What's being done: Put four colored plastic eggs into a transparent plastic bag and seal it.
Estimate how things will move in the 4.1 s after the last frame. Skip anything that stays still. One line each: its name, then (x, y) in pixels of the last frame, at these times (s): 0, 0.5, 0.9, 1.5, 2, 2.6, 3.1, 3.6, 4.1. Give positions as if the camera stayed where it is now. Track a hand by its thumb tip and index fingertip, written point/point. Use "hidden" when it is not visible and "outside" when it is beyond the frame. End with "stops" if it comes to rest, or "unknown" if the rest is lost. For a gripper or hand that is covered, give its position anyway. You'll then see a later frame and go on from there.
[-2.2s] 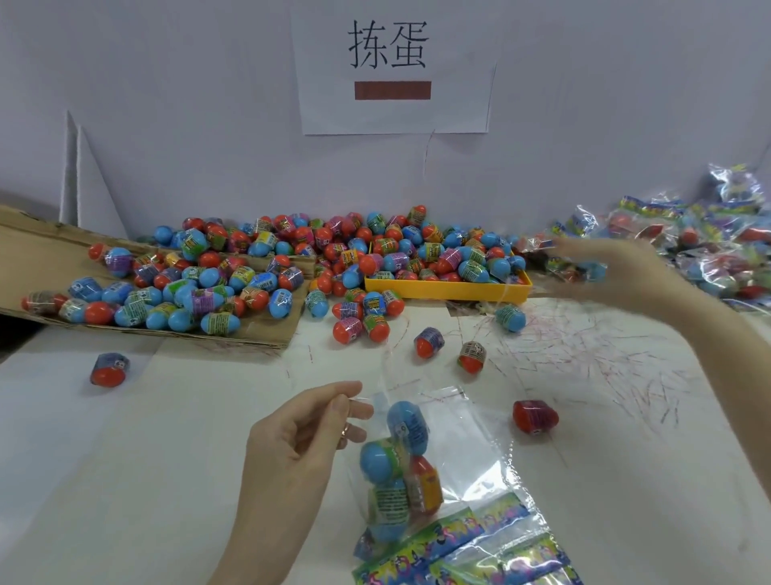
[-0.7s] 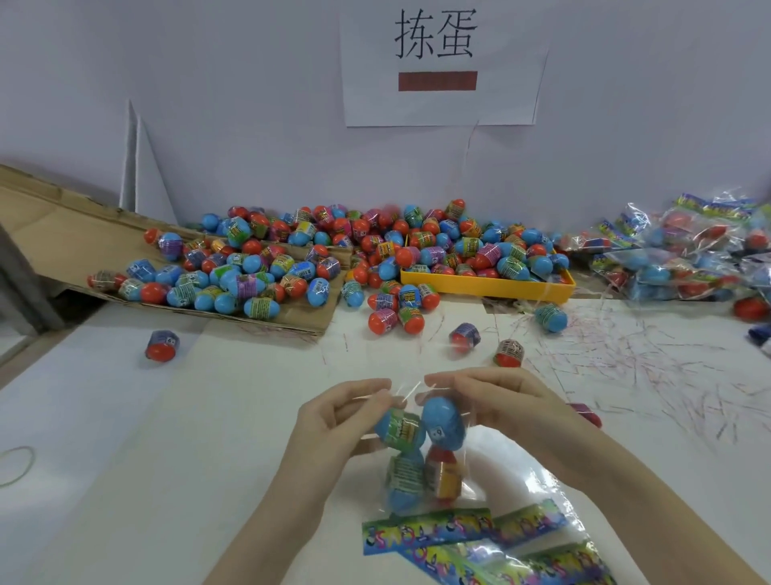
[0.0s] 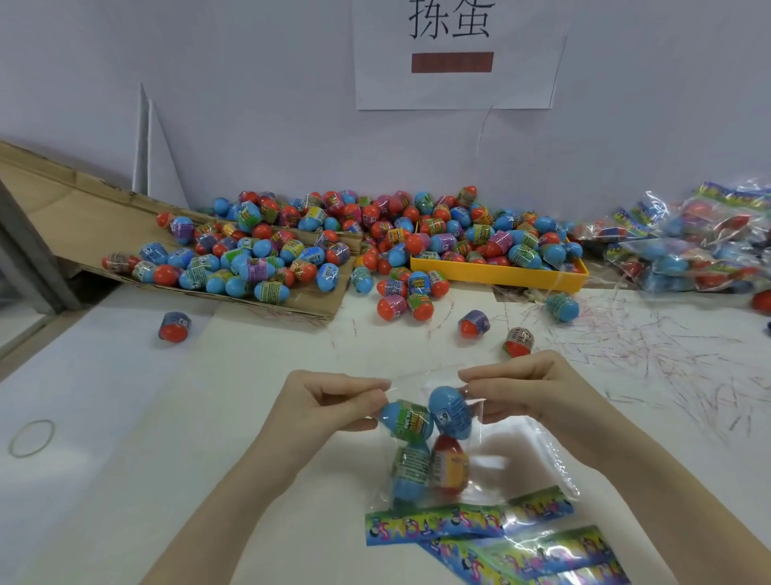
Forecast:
clear bag of blue and red eggs: (431, 456) (430, 465) (427, 475) (424, 478) (426, 478) (419, 474) (436, 464) (726, 153) hidden
left hand: (385, 396)/(396, 388) (379, 421)/(386, 398) (378, 427)/(387, 416) (389, 433)/(380, 422) (387, 435)/(382, 419) (386, 435)/(383, 409) (403, 425)/(421, 418) (380, 353)/(400, 355) (505, 364)/(525, 371)
right hand: (477, 393)/(453, 378) (471, 400)/(466, 398) (472, 409)/(466, 414) (472, 408)/(450, 412) (475, 392)/(460, 390) (435, 443)/(409, 409) (479, 435)/(435, 394) (655, 199)/(638, 208) (544, 272)/(468, 288)

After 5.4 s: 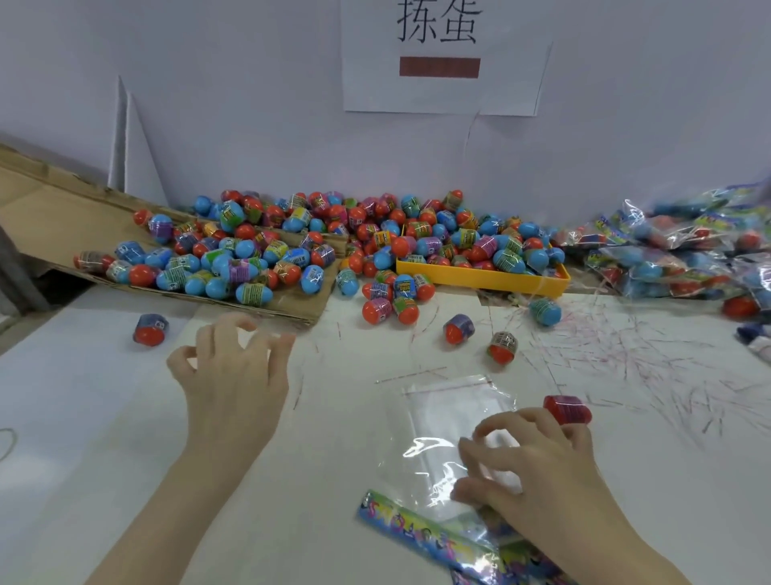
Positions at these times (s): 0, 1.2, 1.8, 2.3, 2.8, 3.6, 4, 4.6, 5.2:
clear plastic bag with colorful header: (436, 476) (419, 453) (469, 400) (451, 414) (440, 448) (390, 394) (491, 470) (501, 403) (451, 391)
red egg with pink wrapper: (567, 410) (567, 410) (603, 294) (522, 318) (512, 337) (551, 332) (582, 364) (630, 308) (499, 334)
left hand: (281, 337)/(271, 361) (453, 423)/(430, 389) (507, 400)/(466, 351) (510, 403)/(482, 344) (478, 358)/(485, 358) (481, 402)/(480, 384) (474, 335)/(452, 315) (497, 394)/(473, 366) (491, 381)/(479, 322)
right hand: (437, 488)/(446, 467) (528, 396)/(519, 360) (571, 333)/(600, 227) (485, 366)/(483, 275) (475, 395)/(471, 310) (618, 356)/(540, 314) (663, 374)/(552, 339) (554, 383)/(562, 274) (466, 378)/(461, 293)

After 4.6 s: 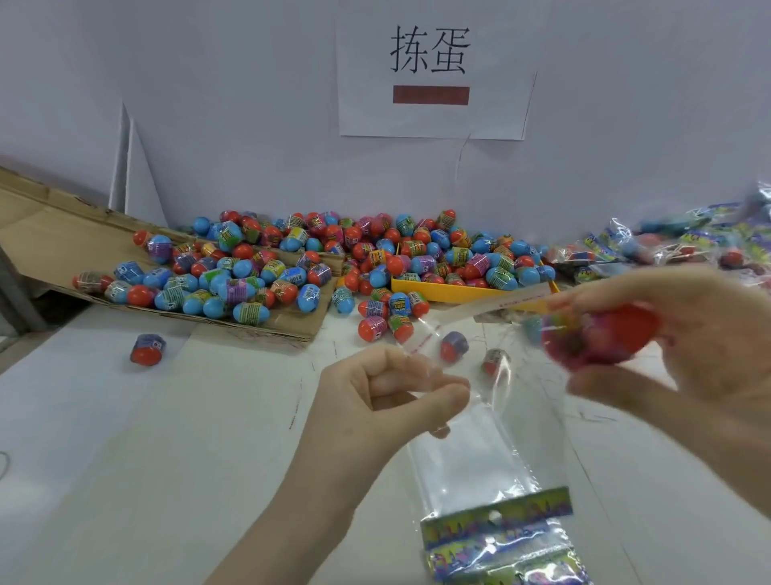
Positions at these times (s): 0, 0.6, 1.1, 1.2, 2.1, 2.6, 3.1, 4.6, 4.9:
clear plastic bag with colorful header: (488, 422) (442, 410) (442, 415) (442, 417) (468, 453) (459, 470) (440, 470) (433, 466) (433, 469)
red egg with pink wrapper: (599, 334) (486, 355) (477, 366) (471, 368) (444, 430) (437, 477) (421, 470) (408, 465) (411, 465)
red egg with green-brown wrapper: (495, 363) (495, 363) (495, 363) (495, 363) (495, 363) (495, 363) (495, 363) (462, 398) (449, 389)
left hand: (485, 412)/(463, 385) (480, 400)/(469, 342) (505, 423)/(478, 348) (493, 419)/(473, 346) (483, 480)/(457, 371) (464, 474)/(443, 384) (457, 478)/(445, 413) (459, 474)/(456, 425) (458, 471)/(456, 419)
right hand: (534, 404)/(540, 301) (456, 398)/(451, 315) (450, 400)/(450, 312) (463, 410)/(442, 313) (459, 425)/(445, 318) (450, 452)/(410, 348) (434, 415)/(431, 311) (437, 375)/(408, 378) (440, 371)/(419, 374)

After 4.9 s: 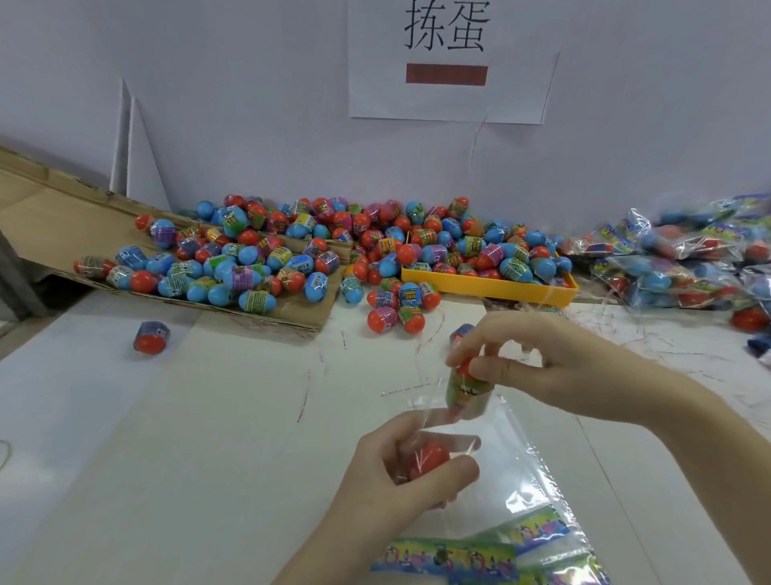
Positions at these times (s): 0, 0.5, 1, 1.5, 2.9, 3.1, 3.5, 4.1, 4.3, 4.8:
red egg with pink wrapper: (429, 466) (425, 466) (415, 464) (420, 469) (429, 473) (428, 478) (424, 490) stops
red egg with green-brown wrapper: (469, 386) (468, 436) (459, 461) (462, 473) (468, 482) (468, 483) (459, 484) stops
red egg with blue wrapper: (461, 337) (461, 337) (461, 337) (483, 311) (443, 388) (433, 420) (421, 427) stops
red egg with green wrapper: (411, 320) (411, 320) (411, 320) (411, 320) (411, 320) (411, 320) (411, 320) (464, 285) (475, 293) (441, 350)
left hand: (480, 474)/(475, 418) (476, 471)/(470, 427) (459, 462)/(451, 415) (458, 451)/(439, 402) (465, 452)/(451, 404) (472, 453)/(457, 419) (471, 448)/(455, 417) (463, 458)/(457, 412) (462, 461)/(453, 413) (461, 459)/(457, 403)
right hand: (459, 367)/(438, 370) (464, 393)/(444, 425) (484, 296)/(436, 358) (459, 324)/(458, 292) (420, 359)/(409, 337) (411, 368)/(423, 372) (427, 283)/(434, 281) (446, 289)/(449, 266) (461, 300)/(467, 262) (426, 361)/(422, 341)

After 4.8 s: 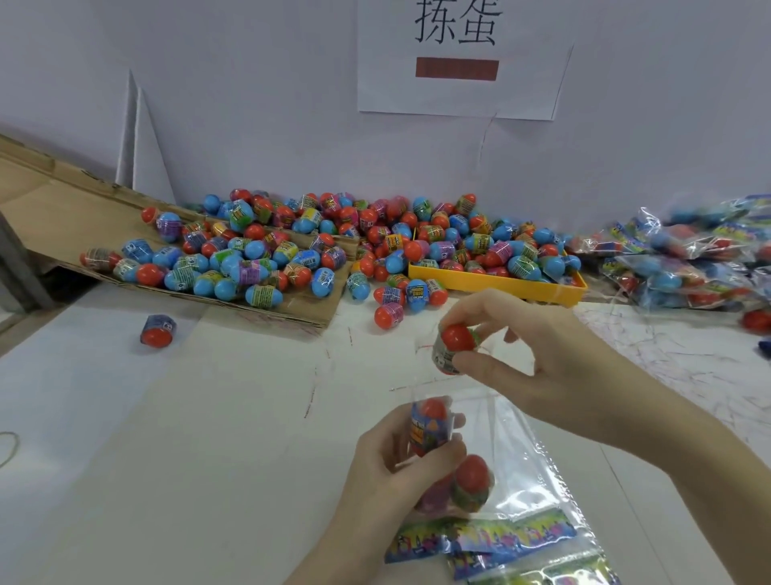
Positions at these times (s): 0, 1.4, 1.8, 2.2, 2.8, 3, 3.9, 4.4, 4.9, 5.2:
clear plastic bag with colorful header: (454, 458) (456, 470) (460, 479) (460, 485) (461, 484) (459, 475) stops
red egg with pink wrapper: (432, 489) (440, 499) (444, 512) (445, 518) (451, 516) (452, 508) (454, 486) stops
red egg with green-brown wrapper: (471, 482) (481, 504) (489, 518) (489, 524) (494, 516) (488, 493) (494, 484) stops
red egg with blue wrapper: (430, 426) (440, 438) (450, 455) (450, 458) (442, 459) (434, 455) (444, 439) (440, 431) stops
red egg with green wrapper: (454, 347) (480, 442) (486, 456) (484, 460) (484, 454) (468, 439) (486, 429) (484, 428) (478, 430) (481, 435)
left hand: (473, 458)/(469, 401) (442, 363)/(453, 364) (439, 372)/(471, 379) (445, 383)/(475, 397) (407, 391)/(438, 392) (397, 387)/(426, 387) (416, 370)/(443, 371) (444, 406)/(448, 400) (424, 394)/(448, 395) (416, 398)/(442, 402)
right hand: (438, 358)/(435, 338) (437, 373)/(431, 334) (442, 371)/(442, 369) (464, 348)/(481, 375) (551, 314)/(555, 320) (665, 325)/(662, 330) (494, 390)/(465, 351) (508, 398)/(468, 385) (503, 396)/(489, 393) (509, 400)/(496, 400)

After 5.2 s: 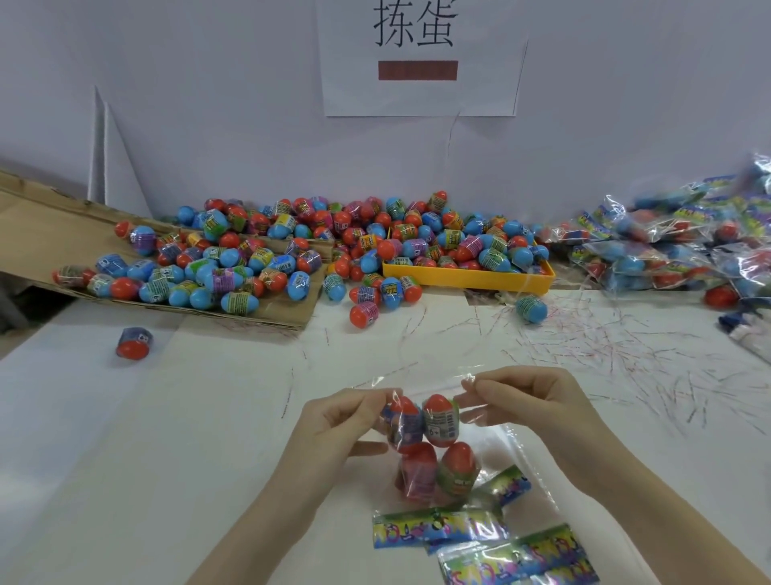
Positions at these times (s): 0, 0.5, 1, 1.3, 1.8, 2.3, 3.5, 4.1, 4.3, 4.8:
clear plastic bag with colorful header: (435, 458) (434, 466) (433, 478) (429, 487) (425, 488) (423, 486) (609, 216) stops
red egg with pink wrapper: (417, 472) (417, 479) (418, 493) (415, 502) (408, 503) (406, 501) hidden hidden hidden hidden
red egg with green-brown wrapper: (458, 469) (459, 477) (459, 488) (457, 496) (451, 499) (450, 497) hidden hidden hidden hidden
red egg with blue wrapper: (405, 423) (403, 430) (403, 439) (397, 447) (394, 447) (395, 446) hidden hidden hidden hidden
red egg with green wrapper: (441, 420) (441, 425) (440, 434) (435, 441) (432, 443) (431, 441) hidden hidden hidden hidden
clear plastic bag with colorful header: hidden hidden hidden hidden hidden hidden (451, 461) (460, 464) (432, 453) (433, 439)
left hand: (384, 391)/(410, 392) (379, 409)/(390, 405) (377, 435)/(383, 418) (360, 442)/(370, 434) (386, 448)/(378, 425) (377, 457)/(374, 428) (463, 495)/(452, 485) (368, 368)/(392, 443) (376, 355)/(422, 390) (435, 396)/(439, 385)
right hand: (473, 386)/(459, 386) (472, 397)/(463, 387) (472, 401)/(463, 397) (469, 418)/(467, 409) (472, 419)/(457, 425) (458, 397)/(447, 374) (536, 340)/(521, 285) (476, 437)/(464, 419) (459, 487)/(436, 453) (444, 409)/(428, 393)

